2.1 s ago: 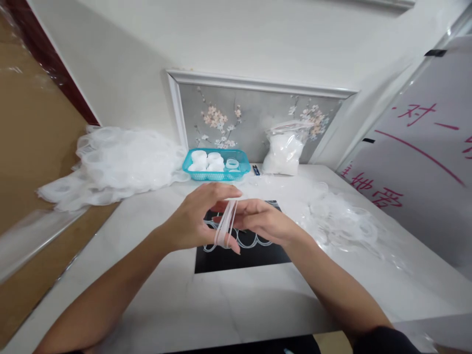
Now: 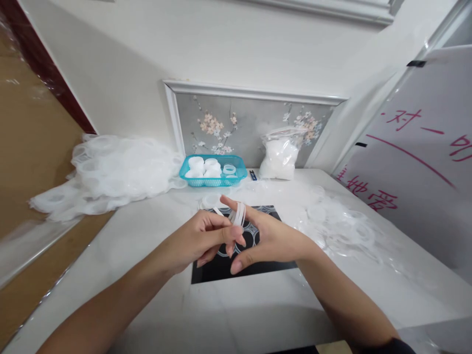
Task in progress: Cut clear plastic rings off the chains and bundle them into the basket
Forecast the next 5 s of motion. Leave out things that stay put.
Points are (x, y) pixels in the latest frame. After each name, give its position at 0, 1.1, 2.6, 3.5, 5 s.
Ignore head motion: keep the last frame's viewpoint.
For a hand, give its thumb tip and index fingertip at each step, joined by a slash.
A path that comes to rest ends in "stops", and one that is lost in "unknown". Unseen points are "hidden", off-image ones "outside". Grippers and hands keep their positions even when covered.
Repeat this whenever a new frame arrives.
bundle of clear plastic rings: (238, 218) (246, 223) (244, 217) (227, 219) (248, 244)
left hand: (247, 229)/(242, 246) (251, 242)/(253, 250) (245, 244)/(244, 257) (232, 244)/(229, 264) (240, 298)/(250, 294)
right hand: (235, 273)/(221, 199) (243, 198)/(231, 209) (286, 178)/(231, 195) (292, 188)/(220, 200) (352, 175)/(241, 206)

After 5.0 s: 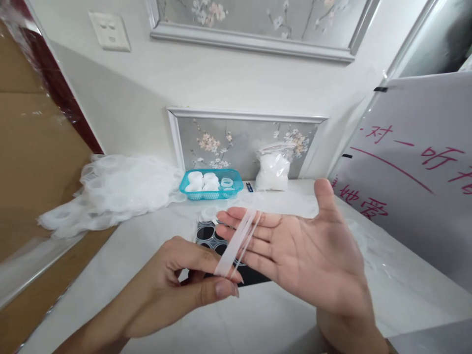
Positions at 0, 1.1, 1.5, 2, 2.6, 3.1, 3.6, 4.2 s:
bundle of clear plastic rings: (237, 243) (239, 235) (239, 236) (240, 238) (229, 231) (227, 232) (226, 228) (214, 231)
left hand: (233, 289)/(242, 287) (239, 266)/(238, 286) (238, 266)/(245, 283) (237, 277)/(248, 271) (238, 259)/(246, 254) (231, 261)/(243, 240) (228, 249)/(243, 237) (223, 226)/(226, 238)
right hand: (307, 187)/(232, 214) (300, 178)/(234, 211) (292, 183)/(230, 206) (289, 182)/(233, 207) (257, 185)/(219, 214) (256, 186)/(220, 213) (257, 186)/(223, 210) (217, 251)/(206, 240)

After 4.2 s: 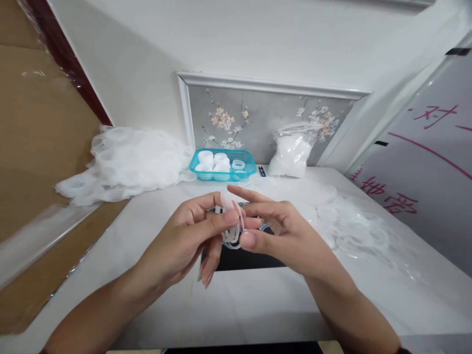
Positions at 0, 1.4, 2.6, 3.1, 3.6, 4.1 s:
bundle of clear plastic rings: (232, 215) (227, 217) (222, 205) (226, 207) (227, 216) (228, 216)
left hand: (242, 211)/(243, 224) (239, 210)/(227, 222) (232, 197)/(226, 207) (237, 204)/(230, 216) (235, 209)/(229, 219) (243, 227)/(229, 221)
right hand: (238, 240)/(222, 224) (232, 227)/(236, 220) (239, 209)/(246, 199) (233, 216)/(237, 217) (241, 216)/(247, 221) (242, 217)/(246, 222)

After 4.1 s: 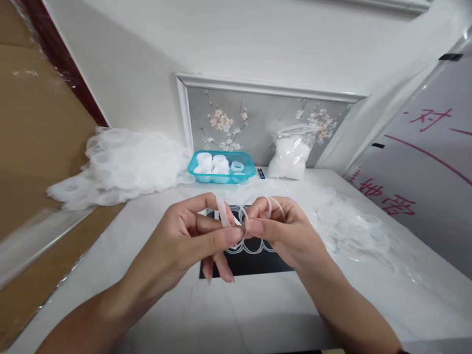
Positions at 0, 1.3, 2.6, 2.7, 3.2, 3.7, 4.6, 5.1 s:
bundle of clear plastic rings: (231, 222) (231, 225) (228, 205) (226, 203) (226, 221) (243, 226) (255, 233) (248, 234)
left hand: (247, 234)/(232, 227) (249, 236)/(228, 227) (246, 217)/(229, 199) (241, 213)/(228, 197) (234, 225)/(228, 206) (253, 234)/(240, 218) (267, 250)/(260, 267) (240, 256)/(260, 248)
right hand: (245, 224)/(249, 228) (248, 220)/(248, 235) (236, 183)/(212, 202) (238, 184)/(221, 205) (242, 205)/(236, 225) (270, 213)/(232, 213) (268, 214)/(241, 210) (246, 269)/(232, 224)

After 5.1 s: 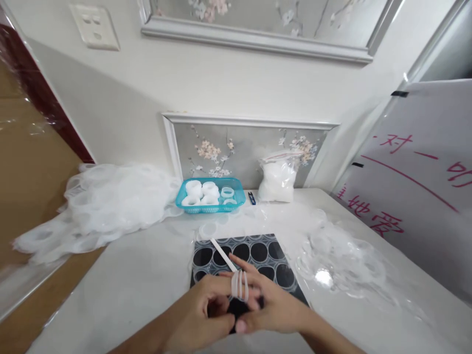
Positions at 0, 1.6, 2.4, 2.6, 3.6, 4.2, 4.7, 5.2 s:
bundle of clear plastic rings: (240, 286) (227, 204) (227, 205) (231, 201) stops
white craft knife: (224, 257) (224, 257) (224, 257) (224, 257) hidden (357, 286) (317, 268) (273, 222)
clear plastic sheet of linked rings: (243, 260) (243, 260) (243, 260) (243, 260) (245, 267) (251, 265) (250, 283) (243, 280)
left hand: (231, 322)/(253, 307) (199, 299)/(204, 290) (197, 305)/(203, 300) (198, 302)/(205, 299) (205, 303)/(196, 308) (215, 292)/(202, 310) (208, 252)/(202, 247) (199, 229)/(198, 232)
right hand: (239, 340)/(223, 274) (225, 208)/(226, 205) (221, 203)/(224, 202) (223, 199)/(228, 205) (293, 252)/(289, 262) (341, 267)/(332, 275) (296, 255)/(307, 261) (274, 223)/(269, 220)

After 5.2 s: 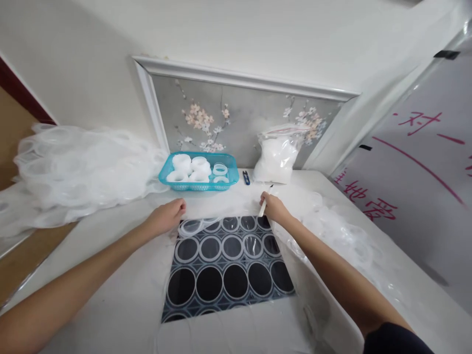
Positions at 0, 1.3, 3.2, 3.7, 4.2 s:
white craft knife: (264, 205) (276, 255) (258, 245) stops
clear plastic sheet of linked rings: (227, 261) (224, 242) stops
left hand: (183, 209)/(182, 212) (225, 177)/(223, 175) unknown
right hand: (265, 205)/(260, 202) (268, 256)/(268, 253) (270, 239)/(266, 234) stops

